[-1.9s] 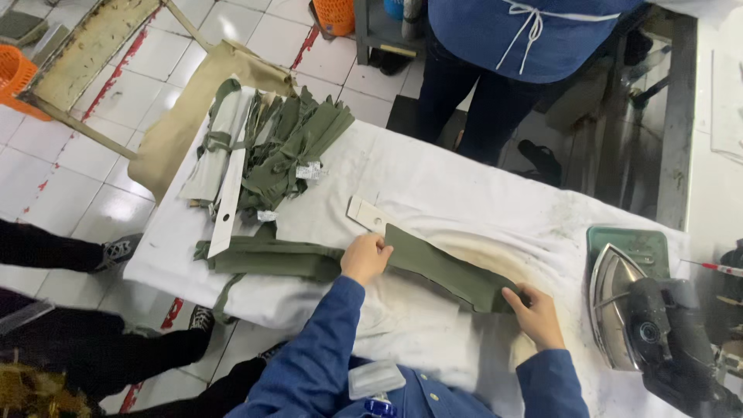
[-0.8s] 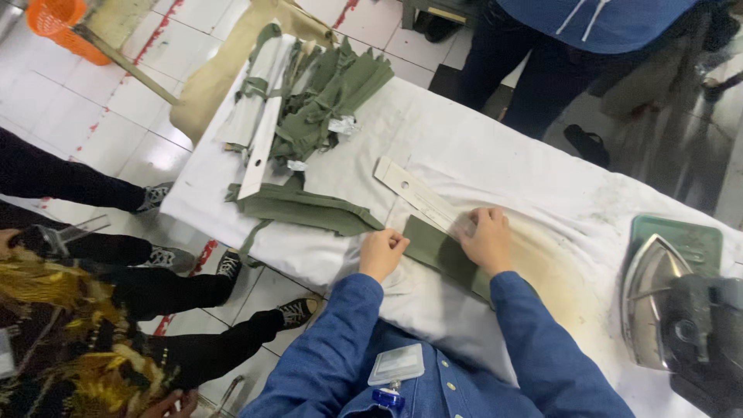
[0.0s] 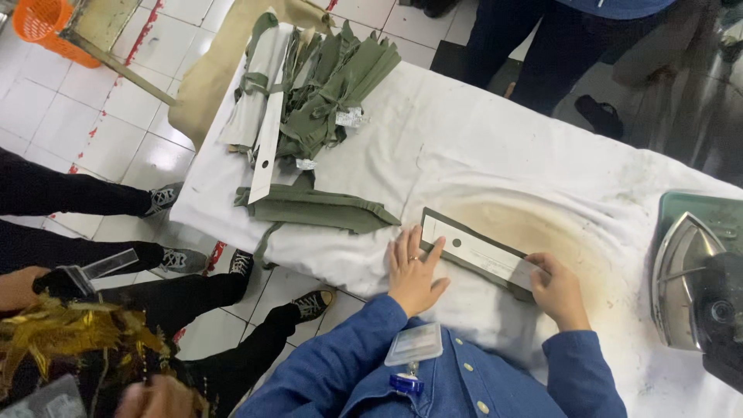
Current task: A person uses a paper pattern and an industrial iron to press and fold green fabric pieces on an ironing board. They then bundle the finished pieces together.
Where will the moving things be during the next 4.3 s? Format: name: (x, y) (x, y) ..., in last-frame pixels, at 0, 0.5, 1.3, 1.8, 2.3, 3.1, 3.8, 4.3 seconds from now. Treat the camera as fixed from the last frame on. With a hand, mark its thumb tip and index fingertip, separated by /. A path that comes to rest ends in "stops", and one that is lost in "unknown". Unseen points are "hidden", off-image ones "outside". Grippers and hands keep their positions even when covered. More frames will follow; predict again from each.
green fabric piece: (476, 267) (476, 267) (486, 256) (490, 257) (490, 257) (490, 259) (483, 246) (487, 242)
white paper pattern with hole: (478, 250) (475, 253) (481, 257) (486, 259) (492, 259) (492, 261) (477, 251) (510, 261)
left hand: (446, 282)/(442, 240) (443, 285)/(438, 240) (443, 284)/(440, 240) (444, 282)/(448, 244) (445, 283)/(463, 254) (446, 277)/(463, 254) (522, 270)/(519, 273) (534, 280)/(531, 282)
right hand: (536, 276)/(528, 260) (533, 275)/(525, 261) (541, 285)/(546, 279) (545, 288)/(550, 292) (548, 289)/(551, 287) (545, 290)/(552, 298) (546, 289)/(549, 282) (533, 307)/(536, 284)

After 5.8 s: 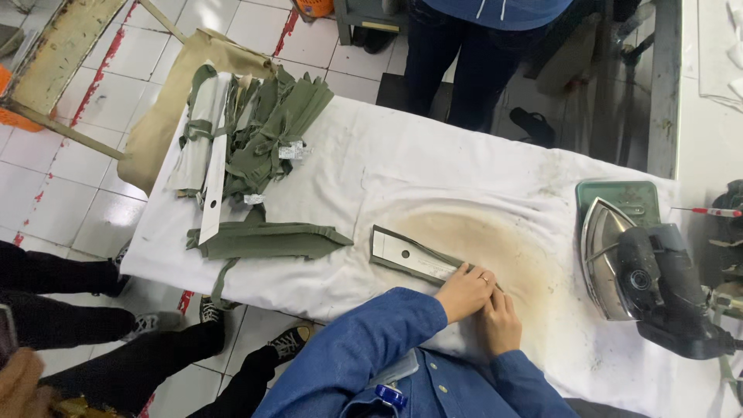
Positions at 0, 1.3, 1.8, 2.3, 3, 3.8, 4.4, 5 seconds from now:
industrial steam iron: (642, 273) (549, 317) (519, 296) (489, 273) (490, 275) (500, 285) stops
left hand: (488, 289)/(489, 281) (474, 292)/(488, 282) (442, 261)/(456, 247) (428, 265)/(434, 262) (345, 275)/(352, 270) (368, 257)/(364, 266) (372, 232)/(375, 230) (377, 236)/(374, 215)
right hand: (490, 301)/(485, 289) (560, 306)/(571, 304) (513, 285)/(531, 274) (472, 262)/(499, 255) (490, 268)/(505, 261) (505, 278)/(514, 275) (507, 281)/(514, 276) (505, 275)/(516, 269)

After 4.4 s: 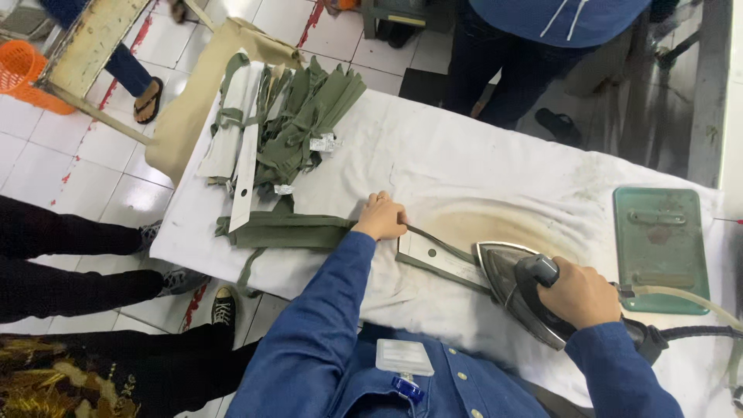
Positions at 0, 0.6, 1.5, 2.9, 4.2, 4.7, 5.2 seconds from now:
green fabric piece: (455, 253) (453, 251) (441, 271) hidden (443, 267) stops
industrial steam iron: (532, 290) (532, 287) (496, 264) (446, 247) (482, 237) (564, 327) (679, 276)
left hand: (401, 228)/(404, 226) (408, 233)/(406, 211) (427, 248)/(427, 239) (342, 266)/(343, 252) (363, 280)/(366, 264) (419, 263)/(422, 241) (442, 252)/(417, 224)
right hand: (544, 285)/(551, 281) (541, 280)/(552, 274) (492, 258)/(506, 241) (439, 245)/(448, 220) (481, 217)/(493, 208) (579, 328)/(576, 312) (695, 271)/(720, 271)

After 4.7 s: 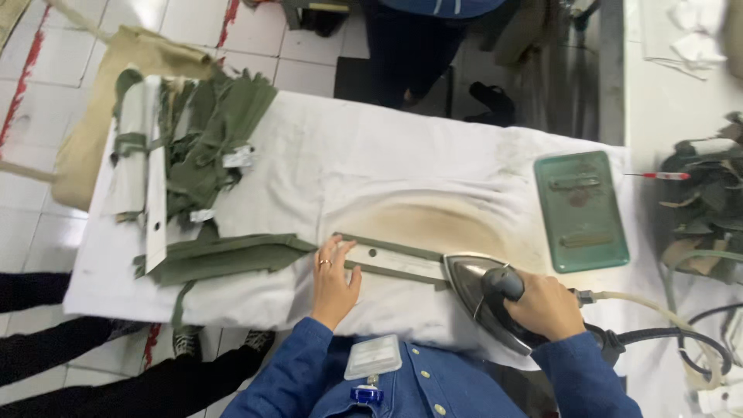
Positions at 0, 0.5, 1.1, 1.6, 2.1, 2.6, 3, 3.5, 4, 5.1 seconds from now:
green fabric piece: (401, 253) (401, 253) (414, 255) (325, 252) (283, 249) hidden hidden hidden hidden hidden
industrial steam iron: (502, 302) (596, 235) (573, 237) stops
bundle of green fabric pieces with tie strip: (228, 258) (228, 258) (228, 258) (228, 258) (228, 258) (225, 256) (251, 250) (355, 256) (368, 260) (347, 254)
left hand: (356, 267)/(355, 245) (379, 250)/(350, 227) (352, 245)/(359, 235) (188, 278)/(192, 273) (145, 257)/(104, 258) (198, 282)/(184, 289) (223, 273)/(232, 277) (297, 289)/(299, 287) (332, 240)/(327, 229) (320, 326)/(313, 333)
right hand: (512, 302)/(509, 287) (604, 229)/(626, 224) (465, 275)/(464, 263) (359, 240)/(344, 231) (259, 237)/(262, 217) (196, 247)/(206, 235) (232, 252)/(230, 218) (379, 203)/(389, 201) (389, 217)/(396, 221) (366, 198)/(355, 206)

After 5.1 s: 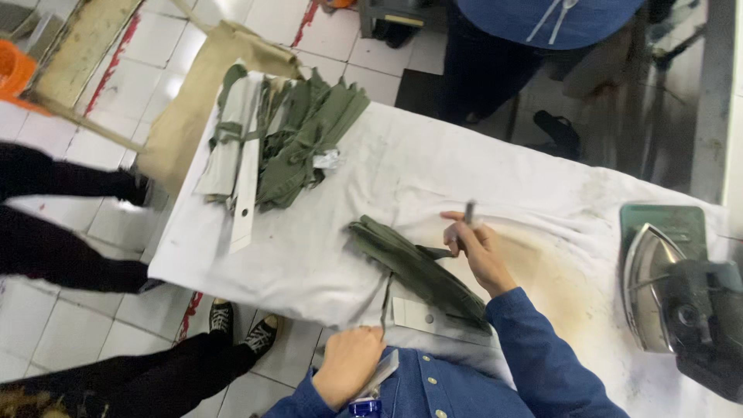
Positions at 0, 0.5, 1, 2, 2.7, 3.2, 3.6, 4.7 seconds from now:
bundle of green fabric pieces with tie strip: (418, 272) (426, 278) (426, 274) (407, 262) (414, 262) (427, 268) (417, 267) (412, 263)
left hand: (385, 339)/(375, 344) (409, 242)/(411, 232) (416, 240)/(407, 245) (410, 277)/(400, 279) (402, 256)/(391, 256) (378, 267)/(371, 268) (375, 267)/(363, 280) (414, 258)/(414, 261)
right hand: (456, 223)/(442, 228) (425, 251)/(401, 251) (424, 251)/(426, 257) (398, 246)/(407, 238) (431, 251)/(417, 227) (460, 246)/(457, 243) (452, 233)/(433, 247) (424, 271)/(416, 263)

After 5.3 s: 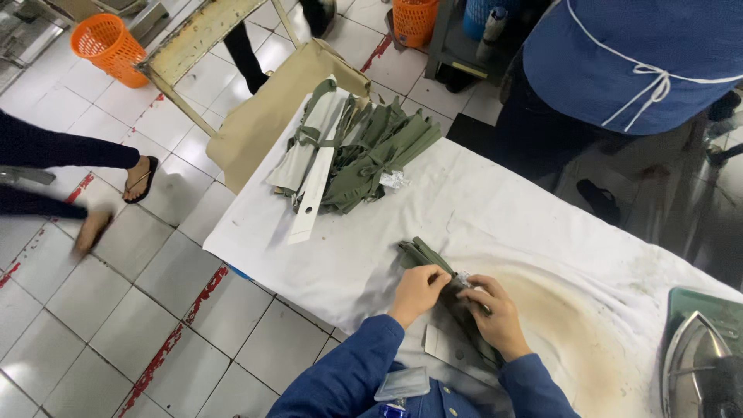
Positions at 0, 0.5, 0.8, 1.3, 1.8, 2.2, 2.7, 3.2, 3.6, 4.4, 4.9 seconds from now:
white paper pattern with hole: (461, 355) (461, 355) (461, 355) (461, 355) (461, 355) (461, 355) (531, 356) hidden hidden hidden hidden
bundle of green fabric pieces with tie strip: (450, 293) (449, 292) (444, 289) (370, 157) (387, 172) stops
white paper pattern with hole: (315, 190) (315, 190) (315, 190) (301, 179) (324, 159) (328, 197) (328, 242) (526, 359) (516, 362) (530, 320) (600, 349)
tied roll of white and green fabric: (346, 131) (346, 131) (346, 131) (346, 131) (346, 131) (352, 143) (314, 133) (601, 336) (584, 332) (534, 277) (536, 293)
left hand: (449, 274)/(445, 287) (422, 278)/(427, 274) (391, 281)/(399, 276) (266, 225)/(273, 224) (327, 169)/(313, 150) (343, 172)/(319, 157) (344, 185)/(300, 148) (599, 360)/(588, 306) (563, 353)/(564, 307) (549, 303)/(517, 287) (530, 353)/(527, 295)
right hand: (472, 300)/(461, 297) (460, 309)/(474, 289) (444, 295)/(452, 277) (380, 135)/(403, 122) (394, 168)/(417, 154) (494, 358)/(504, 331) (530, 400)/(558, 384) outside outside (551, 385)/(548, 339) (585, 381)/(607, 370)

